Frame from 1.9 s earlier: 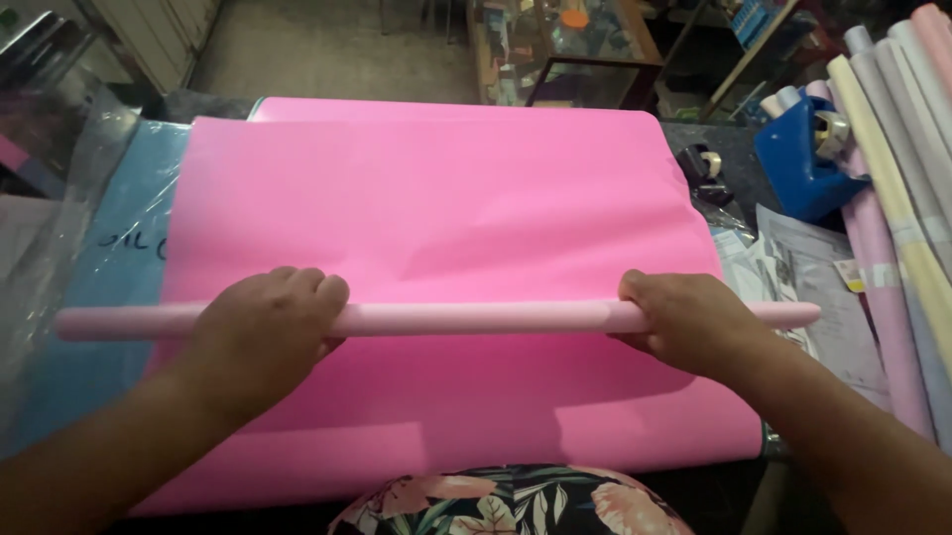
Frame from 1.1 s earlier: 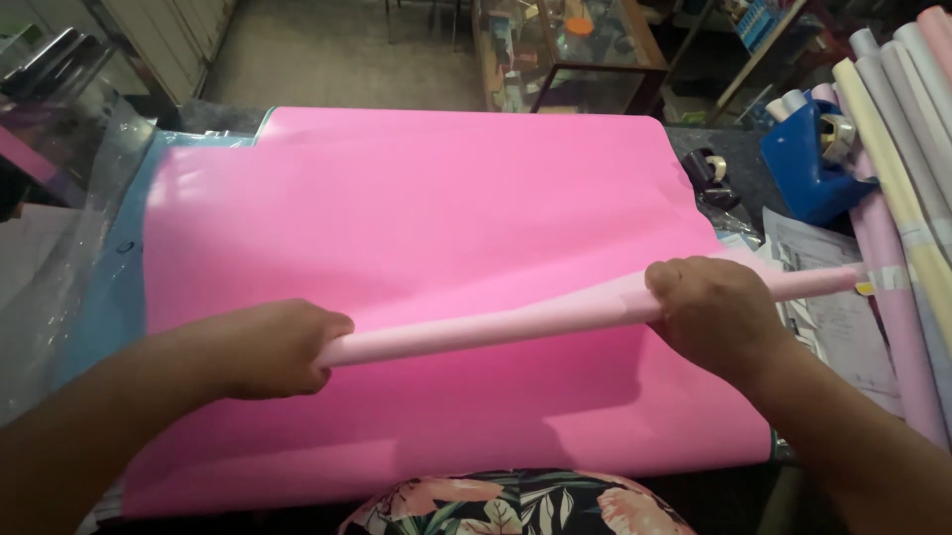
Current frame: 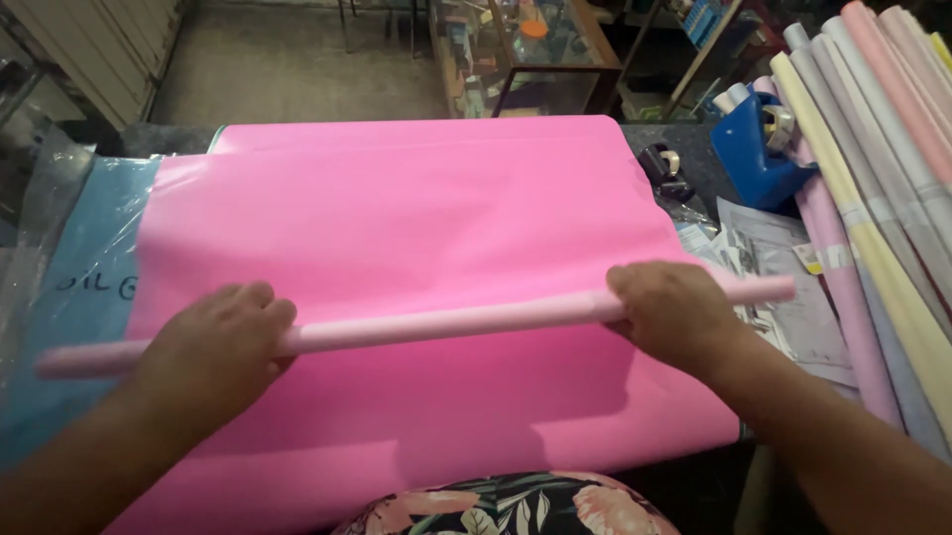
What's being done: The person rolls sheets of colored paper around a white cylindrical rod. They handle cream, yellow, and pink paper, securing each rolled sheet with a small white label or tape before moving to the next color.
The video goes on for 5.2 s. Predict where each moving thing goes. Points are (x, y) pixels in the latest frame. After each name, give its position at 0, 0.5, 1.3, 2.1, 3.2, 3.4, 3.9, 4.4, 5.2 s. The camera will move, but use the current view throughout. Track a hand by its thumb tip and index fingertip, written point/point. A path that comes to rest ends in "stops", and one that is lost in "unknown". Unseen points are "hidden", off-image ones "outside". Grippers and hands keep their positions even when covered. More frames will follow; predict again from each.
pink paper sheet rolled into a tube: (431, 324) (421, 327) (405, 328) (404, 325) (397, 321) (418, 324) (420, 331) (430, 360) (434, 370)
left hand: (281, 343)/(270, 348) (265, 345)/(258, 349) (257, 359)/(244, 368) (260, 339)/(246, 345) (270, 344)/(247, 340) (273, 348)/(251, 348) (300, 359)/(260, 347) (299, 395)/(263, 389) (316, 392)/(288, 373)
right hand: (602, 310)/(626, 298) (596, 316)/(613, 299) (595, 295)/(610, 282) (592, 323)/(607, 304) (594, 313)/(618, 290) (602, 306)/(629, 293) (612, 329)/(639, 309) (613, 343)/(638, 331) (615, 358)/(654, 344)

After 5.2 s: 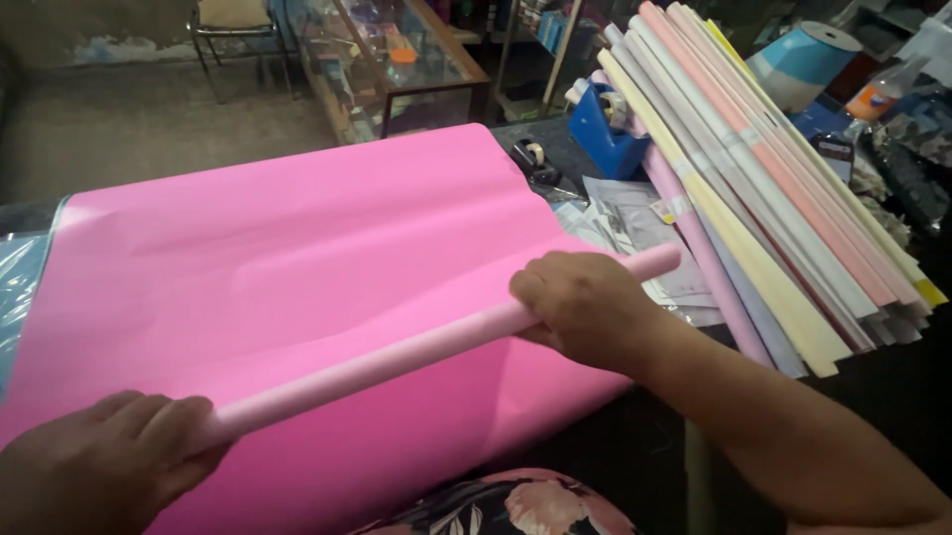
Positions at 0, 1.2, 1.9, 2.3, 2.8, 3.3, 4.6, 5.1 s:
pink paper sheet rolled into a tube: (342, 379) (404, 341) (427, 293) (426, 294) (406, 305) (410, 332) (405, 263) (408, 272)
printed paper strip: hidden hidden hidden hidden hidden hidden (614, 199) (527, 262)
left hand: (226, 436)/(190, 424) (294, 382)/(264, 384) (323, 322)/(316, 307) (339, 337)/(337, 309) (328, 350)/(309, 345) (318, 421)/(327, 424) (373, 310)/(357, 316) (409, 312)/(377, 308)
right hand: (504, 324)/(533, 303) (549, 300)/(562, 274) (550, 260)/(571, 227) (533, 245)/(534, 216) (517, 251)/(516, 234) (538, 217)/(545, 228) (620, 182)/(615, 191) (527, 246)/(554, 257)

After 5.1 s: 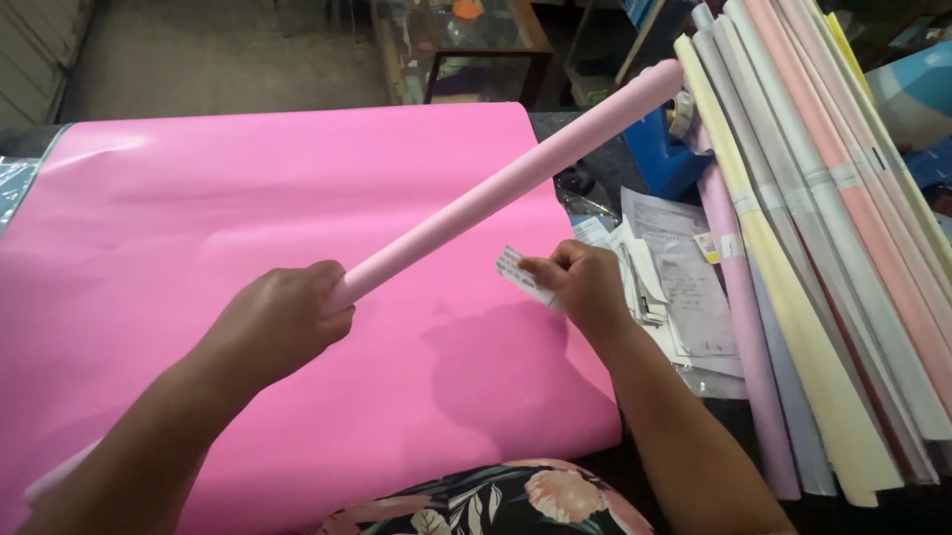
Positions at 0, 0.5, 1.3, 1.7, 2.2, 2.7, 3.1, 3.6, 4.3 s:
pink paper sheet rolled into a tube: (372, 272) (361, 290) (359, 296) stops
printed paper strip: (525, 276) (527, 270) (535, 271) (554, 284) (592, 244) (618, 265) (602, 274) stops
left hand: (360, 320)/(330, 306) (358, 328)/(329, 315) (359, 329)/(333, 315) (357, 334)/(333, 315) (357, 336)/(332, 321) (354, 336)/(333, 319) (341, 329)/(324, 329) stops
right hand: (524, 262)/(554, 279) (529, 285)/(542, 269) (551, 289)/(551, 291) (557, 286)/(560, 292) (600, 275)/(594, 271) (626, 262)/(648, 295) (640, 287)/(653, 284) (649, 294)/(657, 292) (662, 261)/(660, 271)

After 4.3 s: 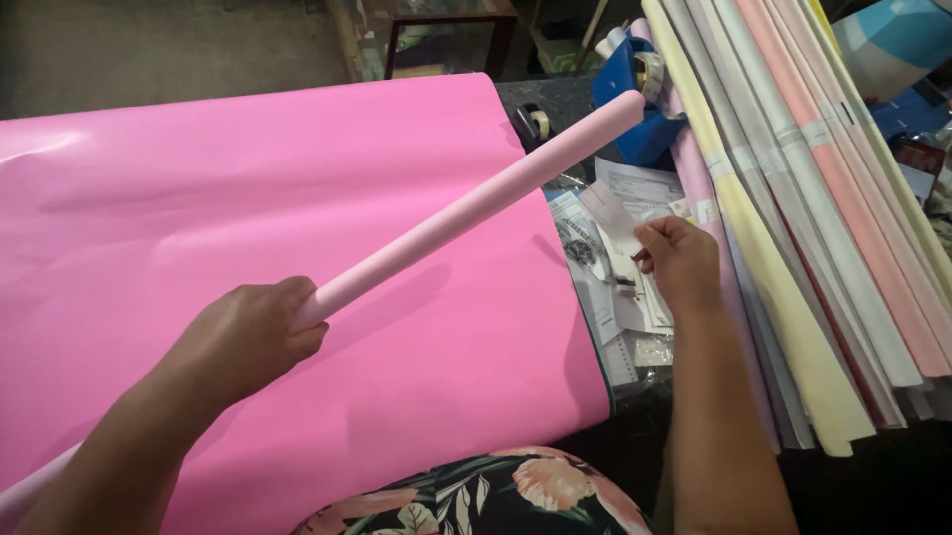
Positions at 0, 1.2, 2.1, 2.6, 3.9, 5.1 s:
pink paper sheet rolled into a tube: (327, 300) (333, 303) (329, 302) (331, 298) (376, 279) (448, 259)
white paper strip: (611, 217) (599, 226) (599, 229) (595, 229) (429, 270) (441, 262)
left hand: (313, 333)/(295, 332) (317, 335)/(299, 335) (316, 334)/(298, 334) (322, 331)/(301, 325) (380, 309)/(389, 259) (432, 298)/(439, 290)
right hand: (640, 232)/(638, 242) (615, 229)/(618, 215) (616, 203)/(620, 205) (596, 232)/(605, 221) (446, 289)/(470, 266) (445, 282)/(453, 252)

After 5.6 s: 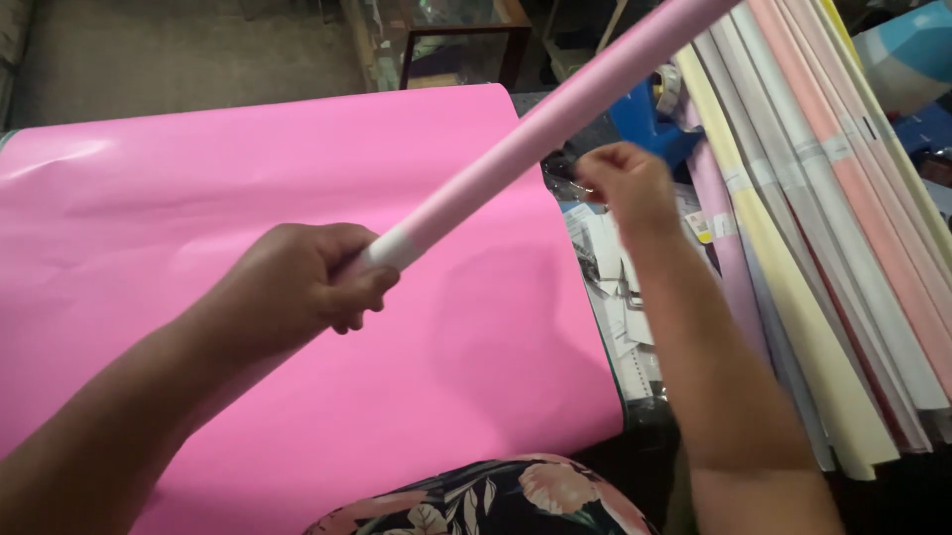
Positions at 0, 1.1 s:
pink paper sheet rolled into a tube: (399, 245) (391, 280)
white paper strip: (391, 250) (382, 285)
left hand: (390, 286)/(389, 291) (376, 314)/(373, 331)
right hand: (581, 166)/(580, 165) (579, 145)/(576, 143)

